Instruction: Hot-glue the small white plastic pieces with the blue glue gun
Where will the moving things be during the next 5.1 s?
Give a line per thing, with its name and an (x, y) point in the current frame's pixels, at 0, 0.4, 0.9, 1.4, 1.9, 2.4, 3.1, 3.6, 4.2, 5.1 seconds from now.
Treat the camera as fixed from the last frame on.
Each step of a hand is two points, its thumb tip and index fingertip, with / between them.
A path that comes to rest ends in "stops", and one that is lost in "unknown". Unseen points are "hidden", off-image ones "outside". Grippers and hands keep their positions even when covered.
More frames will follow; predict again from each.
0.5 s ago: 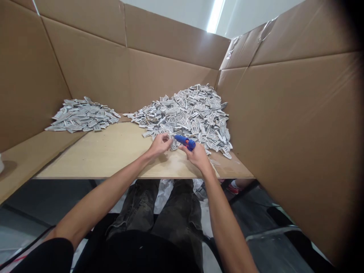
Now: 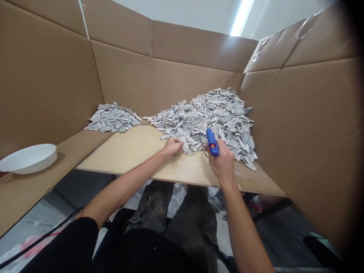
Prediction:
blue glue gun: (212, 143) (222, 142) (210, 151) (199, 157) (216, 146) (215, 146) (212, 146) (204, 149) (210, 147) (209, 148)
small white plastic piece: hidden hidden hidden hidden (192, 144) (196, 149) (198, 151) (196, 151) (196, 149) (193, 144)
right hand: (205, 145)/(210, 149) (213, 142)/(219, 150) (205, 155)/(208, 155) (200, 165)/(197, 161) (206, 149)/(206, 149) (208, 146)/(210, 151) (205, 147)/(209, 153) (200, 151)/(201, 154) (203, 147)/(204, 152) (200, 148)/(205, 157)

